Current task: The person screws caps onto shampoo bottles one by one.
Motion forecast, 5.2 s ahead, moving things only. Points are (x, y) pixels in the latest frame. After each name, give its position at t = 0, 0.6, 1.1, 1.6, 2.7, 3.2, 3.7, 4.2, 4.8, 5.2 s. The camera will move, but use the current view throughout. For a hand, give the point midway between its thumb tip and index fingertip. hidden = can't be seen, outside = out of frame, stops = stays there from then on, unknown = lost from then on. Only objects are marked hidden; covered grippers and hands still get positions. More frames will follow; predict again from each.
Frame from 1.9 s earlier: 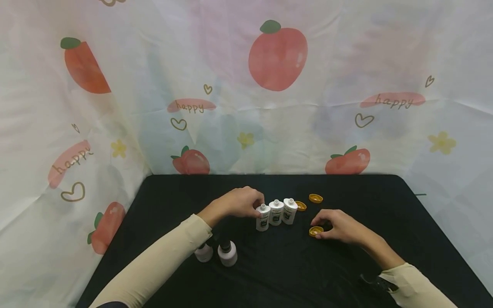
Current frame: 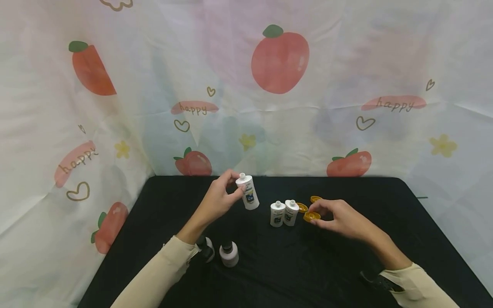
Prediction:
small white shampoo bottle: (248, 192) (247, 195) (246, 192) (249, 194) (261, 201) (264, 202) (270, 205) stops
gold oval bottle cap: (311, 217) (309, 209) (305, 206) (302, 203) (289, 194) (287, 186) (287, 183) (283, 180) (276, 183) (276, 184)
left hand: (253, 184) (257, 184) (255, 181) (260, 189) (271, 204) (273, 205) (278, 206) stops
right hand: (318, 218) (315, 210) (311, 208) (308, 205) (297, 194) (297, 186) (296, 183) (292, 181) (287, 185) (286, 187)

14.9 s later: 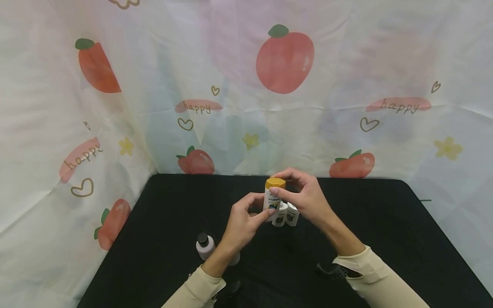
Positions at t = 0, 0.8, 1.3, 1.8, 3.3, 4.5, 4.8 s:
small white shampoo bottle: (272, 201) (270, 205) (269, 208) (269, 208) (263, 233) (254, 252) (254, 252)
gold oval bottle cap: (275, 183) (274, 188) (273, 193) (272, 194) (263, 219) (254, 238) (253, 239)
left hand: (282, 204) (280, 206) (280, 209) (280, 204) (274, 223) (262, 245) (261, 246)
right hand: (281, 186) (282, 190) (282, 195) (281, 196) (270, 220) (261, 238) (260, 240)

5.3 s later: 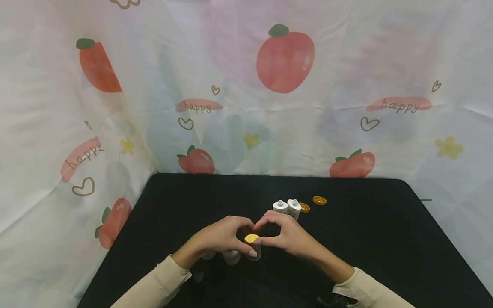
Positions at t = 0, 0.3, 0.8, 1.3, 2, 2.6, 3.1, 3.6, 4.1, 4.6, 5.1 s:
small white shampoo bottle: (280, 208) (280, 208) (280, 208) (280, 208) (282, 212) (278, 210) (272, 195) (266, 182) (260, 181) (251, 180) (252, 179)
gold oval bottle cap: (305, 207) (305, 207) (305, 207) (305, 207) (306, 206) (305, 207) (304, 205) (303, 200) (302, 198) (302, 194) (301, 193)
left hand: (265, 243) (268, 230) (274, 206) (281, 200) (289, 209) (286, 204) (278, 188) (272, 175) (269, 169) (263, 163) (263, 167)
right hand: (264, 234) (278, 217) (305, 193) (311, 197) (310, 206) (310, 208) (309, 208) (310, 202) (310, 198) (310, 195) (309, 194)

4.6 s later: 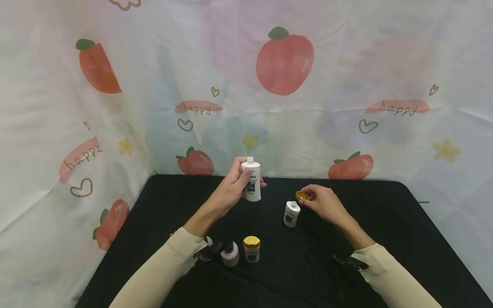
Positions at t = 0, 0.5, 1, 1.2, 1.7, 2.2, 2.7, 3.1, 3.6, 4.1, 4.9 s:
small white shampoo bottle: (252, 181) (252, 181) (256, 179) (256, 180) (258, 187) (266, 198) (269, 200) stops
gold oval bottle cap: (301, 196) (300, 195) (297, 189) (295, 186) (293, 186) (292, 182) (291, 181) (289, 179) (282, 180) (277, 182) (272, 183)
left hand: (263, 164) (263, 169) (268, 186) (268, 188) (268, 193) (274, 201) (278, 204) (279, 207) (280, 209) (280, 210) (278, 206)
right hand: (309, 197) (308, 196) (303, 190) (301, 187) (301, 187) (299, 182) (299, 179) (298, 178) (292, 180) (288, 183) (286, 183)

